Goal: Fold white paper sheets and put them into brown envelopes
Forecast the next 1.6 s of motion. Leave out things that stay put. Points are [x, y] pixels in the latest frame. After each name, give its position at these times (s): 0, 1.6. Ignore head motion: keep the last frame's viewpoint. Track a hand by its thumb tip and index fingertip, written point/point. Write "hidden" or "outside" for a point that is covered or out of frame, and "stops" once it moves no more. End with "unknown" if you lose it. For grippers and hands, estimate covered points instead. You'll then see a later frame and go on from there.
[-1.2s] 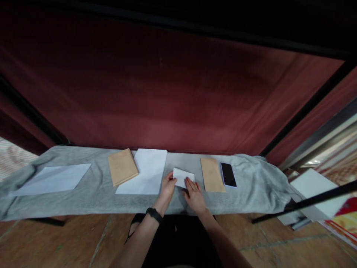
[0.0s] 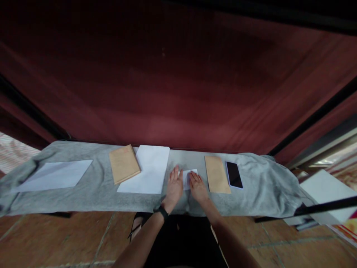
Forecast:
left hand: [180, 182]/[183, 172] [186, 188]/[184, 176]

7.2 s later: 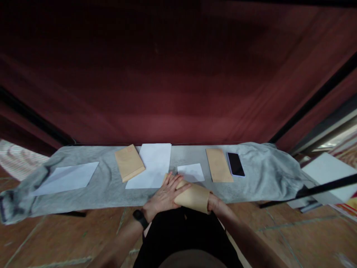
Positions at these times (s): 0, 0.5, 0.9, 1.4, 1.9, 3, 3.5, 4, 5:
brown paper envelope: [188, 194] [184, 190] [178, 187] [162, 182] [160, 183] [161, 185] [171, 183] [174, 183] [181, 175]
left hand: [179, 204]/[189, 185] [177, 199]/[185, 180] [178, 197]/[184, 177] [162, 192]/[161, 171] [162, 194]/[160, 173] [163, 196]/[161, 174] [172, 195]/[171, 172] [174, 194]/[174, 171] [172, 187]/[162, 174]

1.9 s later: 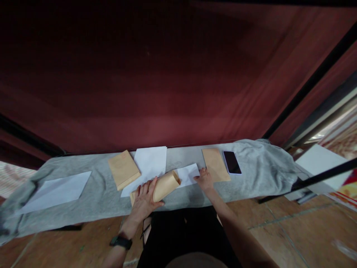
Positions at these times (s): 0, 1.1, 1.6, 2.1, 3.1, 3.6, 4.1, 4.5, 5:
brown paper envelope: [157, 188] [157, 190] [168, 187] [171, 187] [177, 178] [180, 174] [188, 173] stops
left hand: [159, 200]/[156, 178] [160, 202]/[157, 179] [169, 200]/[167, 176] [172, 199]/[170, 175] [168, 191]/[157, 179] [185, 186]/[181, 185] unknown
right hand: [197, 178]/[199, 173] [200, 178]/[202, 182] [189, 183]/[189, 188] unknown

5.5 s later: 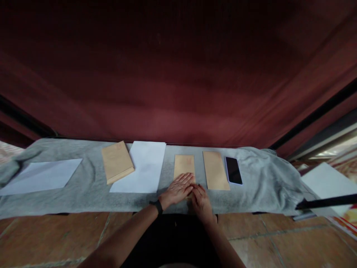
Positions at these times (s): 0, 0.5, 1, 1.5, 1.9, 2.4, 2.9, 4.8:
left hand: [192, 189]/[194, 178] [185, 201]/[189, 191] [181, 198]/[187, 192] [184, 202]/[188, 191] [193, 182]/[194, 172] [194, 171]/[195, 162] [186, 188]/[190, 179] [176, 188]/[178, 179]
right hand: [195, 196]/[188, 190] [193, 196]/[189, 193] [191, 201]/[186, 193] [193, 206]/[190, 195] [192, 206]/[189, 195] [191, 206]/[188, 195] [192, 206]/[189, 195] [191, 202]/[188, 191]

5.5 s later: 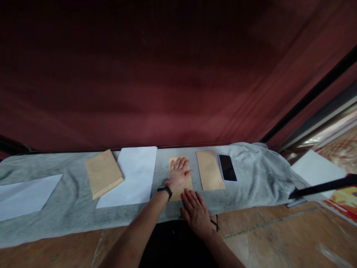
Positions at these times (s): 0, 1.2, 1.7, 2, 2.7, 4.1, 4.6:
left hand: [190, 172]/[189, 161] [183, 218]/[186, 197] [180, 220]/[184, 200] stops
right hand: [184, 209]/[182, 195] [185, 210]/[184, 194] [188, 207]/[187, 192] [180, 192]/[175, 184] [173, 179]/[169, 173] [183, 197]/[184, 183] [186, 211]/[182, 198]

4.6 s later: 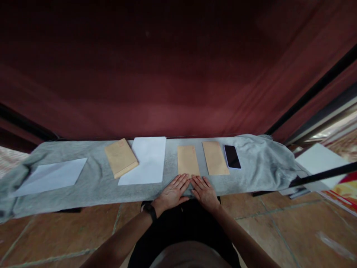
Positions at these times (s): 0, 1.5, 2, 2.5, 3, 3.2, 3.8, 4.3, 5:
left hand: [188, 199]/[191, 181] [193, 177]/[194, 168] [198, 161]/[195, 152] [197, 160]/[196, 151] [194, 176]/[198, 167] [192, 186]/[196, 175] [185, 201]/[190, 183] [182, 198]/[187, 182] [181, 197]/[187, 183]
right hand: [193, 191]/[190, 180] [195, 191]/[192, 181] [196, 190]/[191, 179] [195, 189]/[191, 180] [196, 190]/[191, 181] [196, 191]/[192, 182] [200, 192]/[196, 181] [190, 190]/[188, 178] [188, 171]/[190, 161]

